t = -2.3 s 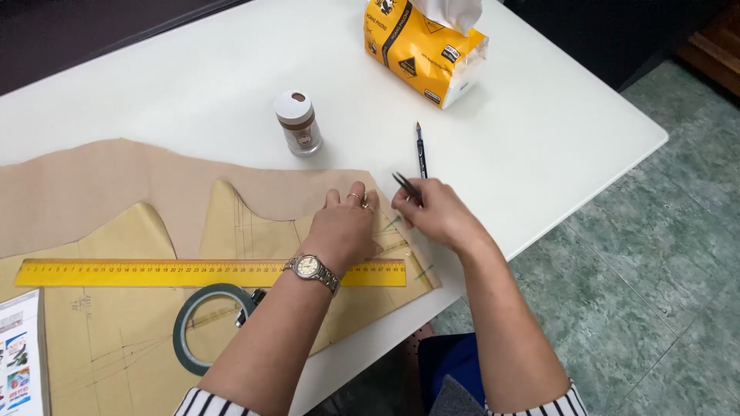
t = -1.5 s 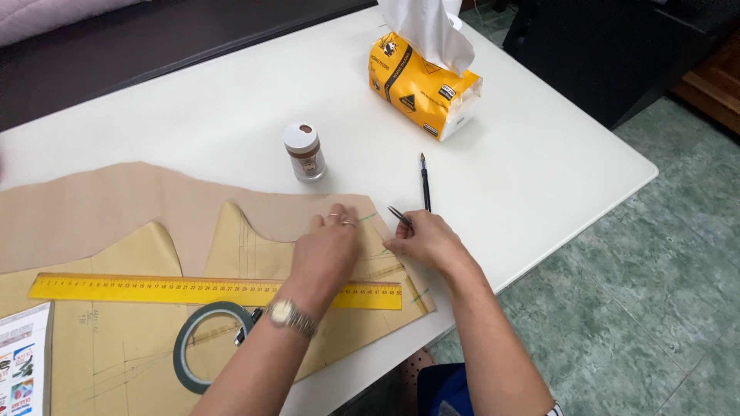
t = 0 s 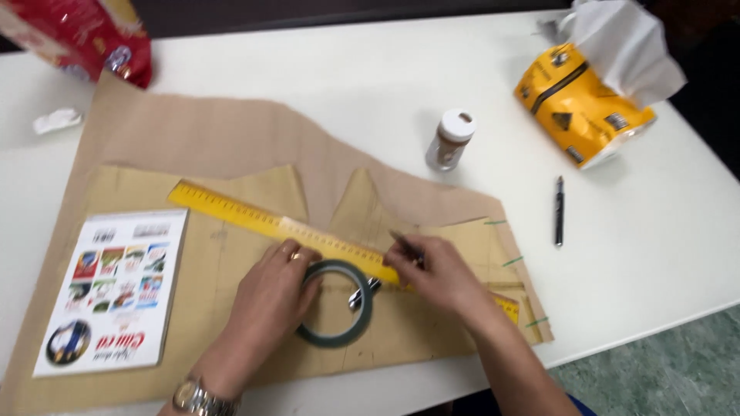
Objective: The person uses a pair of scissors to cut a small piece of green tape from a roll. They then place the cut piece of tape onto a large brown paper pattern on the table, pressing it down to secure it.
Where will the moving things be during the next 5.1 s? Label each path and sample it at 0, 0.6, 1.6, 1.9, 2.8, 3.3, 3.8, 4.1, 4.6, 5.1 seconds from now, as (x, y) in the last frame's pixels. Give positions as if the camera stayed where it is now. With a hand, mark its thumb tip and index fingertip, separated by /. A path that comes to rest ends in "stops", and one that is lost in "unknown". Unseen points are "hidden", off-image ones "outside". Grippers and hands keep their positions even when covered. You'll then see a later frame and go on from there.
green tape roll: (331, 303) (331, 304) (329, 293) (324, 297) (329, 303) (334, 301) (360, 279) (364, 269) (364, 281) (361, 287)
small thread-snip scissors: (408, 250) (412, 249) (414, 254) (478, 223) (468, 260) (477, 256) (475, 260) (457, 274) (451, 280) (444, 280)
left hand: (321, 282)/(317, 261) (323, 275)/(321, 254) (315, 273)/(310, 248) (312, 274)/(304, 255) (311, 281)/(310, 259) (315, 281)/(314, 258) (329, 263)/(327, 249) (320, 265)/(324, 257) (325, 267)/(331, 257) (331, 273)/(354, 267)
right hand: (385, 255)/(387, 267) (395, 255)/(396, 273) (396, 260)/(396, 277) (485, 230)/(474, 215) (491, 274)/(476, 230) (493, 273)/(481, 229) (443, 245)/(416, 252) (419, 288)/(391, 266) (407, 300)/(389, 281) (401, 300)/(385, 289)

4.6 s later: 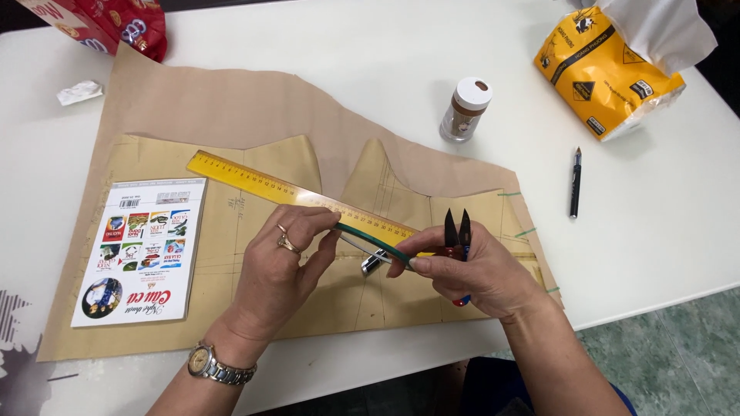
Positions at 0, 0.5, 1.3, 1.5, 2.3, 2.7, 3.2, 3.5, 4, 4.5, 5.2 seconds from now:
green tape roll: (371, 246) (368, 251) (359, 251) (359, 252) (364, 238) (359, 240) (357, 231) (355, 230) (351, 241) (351, 249) (351, 248)
small thread-snip scissors: (458, 246) (451, 247) (440, 247) (438, 249) (452, 249) (448, 252) (448, 255) (448, 255) (450, 251) (439, 251) (437, 252)
left hand: (333, 232)/(339, 222) (339, 237)/(361, 230) (336, 235)/(358, 210) (341, 239)/(364, 215) (344, 223)/(349, 215) (336, 227)/(343, 217) (339, 227)/(353, 237) (334, 224)/(343, 221) (316, 221)/(314, 205) (329, 237)/(351, 216) (315, 232)/(329, 196)
right hand: (414, 266)/(396, 248) (407, 265)/(393, 255) (397, 268)/(382, 261) (392, 270)/(379, 261) (407, 268)/(384, 249) (407, 262)/(384, 267) (404, 273)/(373, 253) (404, 262)/(374, 267) (407, 259)/(383, 263) (393, 260)/(376, 246) (390, 263)/(376, 253)

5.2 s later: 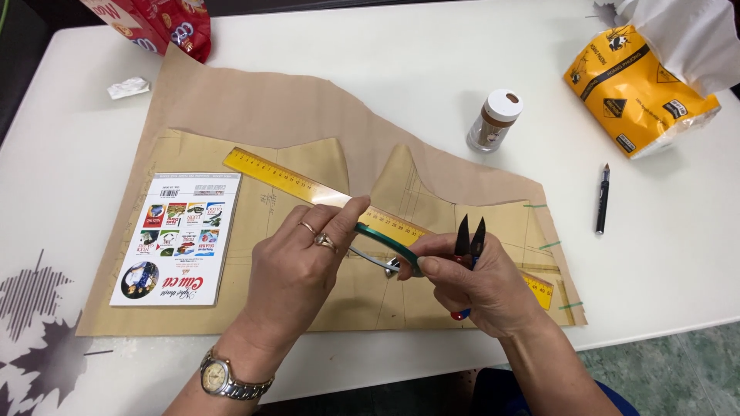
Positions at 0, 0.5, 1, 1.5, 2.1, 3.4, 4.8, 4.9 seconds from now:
green tape roll: (383, 246) (382, 249) (389, 255) (389, 258) (391, 260) (392, 257) (402, 311) (401, 311)
left hand: (348, 229)/(366, 196) (349, 229)/(365, 206) (357, 230)/(373, 200) (359, 233)/(379, 208) (358, 232)/(378, 207) (359, 232)/(372, 205) (370, 261)/(382, 248) (368, 264)/(382, 251)
right hand: (420, 263)/(405, 253) (420, 266)/(405, 258) (424, 265)/(404, 258) (430, 270)/(406, 261) (425, 273)/(402, 261) (418, 251)/(402, 263) (426, 257)/(409, 273) (425, 258)/(414, 277)

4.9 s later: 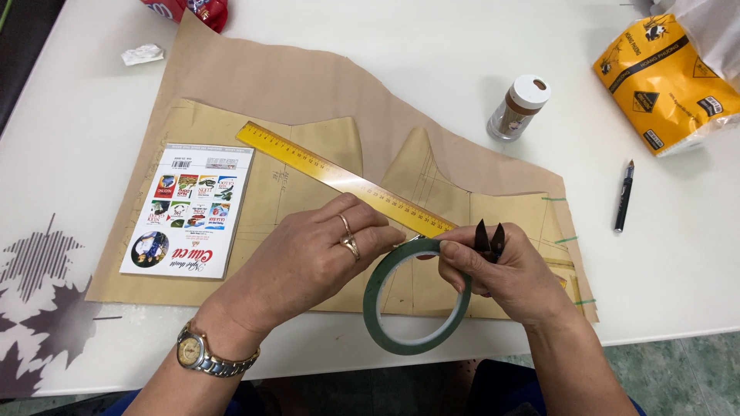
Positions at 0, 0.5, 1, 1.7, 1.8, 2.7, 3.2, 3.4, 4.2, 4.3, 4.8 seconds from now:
green tape roll: (417, 296) (412, 298) (413, 295) (414, 295) (414, 295) (407, 270) (411, 233) (413, 235) (399, 261) (405, 252) (403, 279)
small thread-snip scissors: (489, 251) (483, 253) (484, 250) (483, 251) (483, 251) (484, 245) (475, 222) (498, 204) (462, 241) (459, 237) (440, 257)
left hand: (386, 246)/(403, 232) (385, 247)/(394, 233) (381, 250)/(401, 237) (376, 249)/(399, 238) (379, 252)/(397, 240) (356, 199)/(364, 209) (370, 199)/(380, 204) (368, 202)/(376, 208) (374, 207)/(379, 214) (376, 208)/(381, 219) (391, 234)/(395, 242)
right hand: (444, 244)/(430, 262) (437, 245)/(429, 272) (437, 244)/(431, 270) (439, 243)/(420, 263) (437, 241)/(432, 275) (446, 232)/(433, 251) (448, 222)/(439, 209) (482, 209)/(457, 175) (451, 237)/(428, 215) (445, 244)/(433, 232) (425, 271)/(433, 250)

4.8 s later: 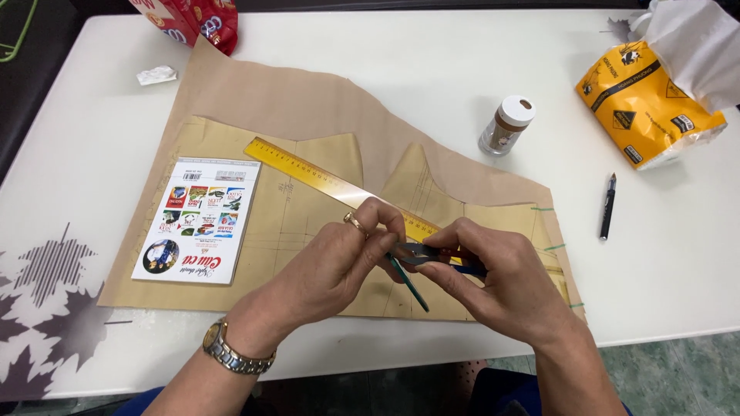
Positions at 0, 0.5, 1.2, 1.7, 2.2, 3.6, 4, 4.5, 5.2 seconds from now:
green tape roll: (404, 276) (413, 294) (409, 288) (376, 228) (366, 219) (339, 248) stops
small thread-snip scissors: (437, 258) (437, 267) (447, 273) (468, 234) (466, 238) (586, 170) (564, 155) (564, 155) (510, 181)
small piece of green tape: hidden hidden hidden (396, 236) (395, 232) (533, 172) (539, 175) (543, 174) (513, 196)
left hand: (393, 235)/(396, 243) (400, 244)/(403, 259) (394, 239)/(401, 252) (378, 214)/(387, 206) (385, 225)/(393, 212) (325, 208)/(330, 180) (357, 210)/(363, 182) (505, 258)/(519, 231) (512, 264)/(519, 231)
right hand: (424, 271)/(430, 252) (417, 278)/(428, 259) (421, 283)/(421, 272) (417, 240)/(403, 244) (411, 246)/(404, 245) (539, 178)/(547, 187) (545, 174)/(548, 180) (546, 173)/(547, 178) (514, 200)/(521, 202)

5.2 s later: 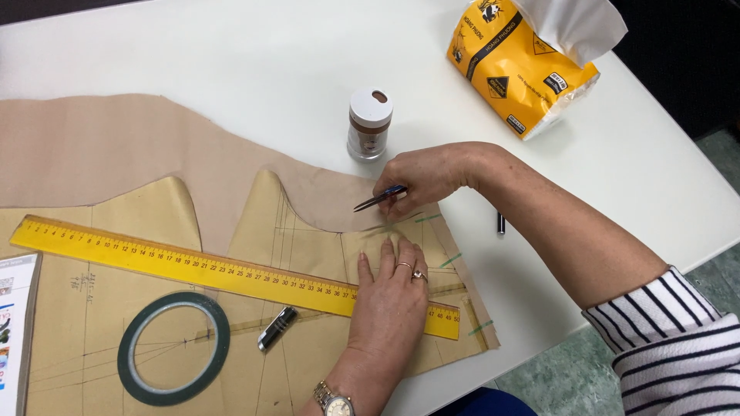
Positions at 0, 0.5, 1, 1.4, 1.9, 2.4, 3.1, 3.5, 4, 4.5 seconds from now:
small thread-snip scissors: (384, 195) (378, 198) (377, 199) (376, 200) (379, 197) (388, 187) (430, 152) (500, 159) (287, 277) (240, 316)
left hand: (414, 286)/(414, 245) (412, 291)/(415, 247) (411, 282)/(416, 252) (413, 281)/(417, 253) (412, 286)/(419, 255) (411, 282)/(419, 254) (400, 277)/(413, 258) (351, 277)/(368, 247) (125, 321)/(120, 297) (137, 337)/(128, 308)
right hand: (394, 219)/(402, 219) (397, 209)/(404, 211) (397, 209)/(404, 214) (396, 210)/(403, 212) (393, 219)/(401, 218) (388, 226)/(400, 204) (404, 158)/(416, 182) (483, 152)/(454, 184) (260, 278)/(275, 315) (211, 339)/(220, 331)

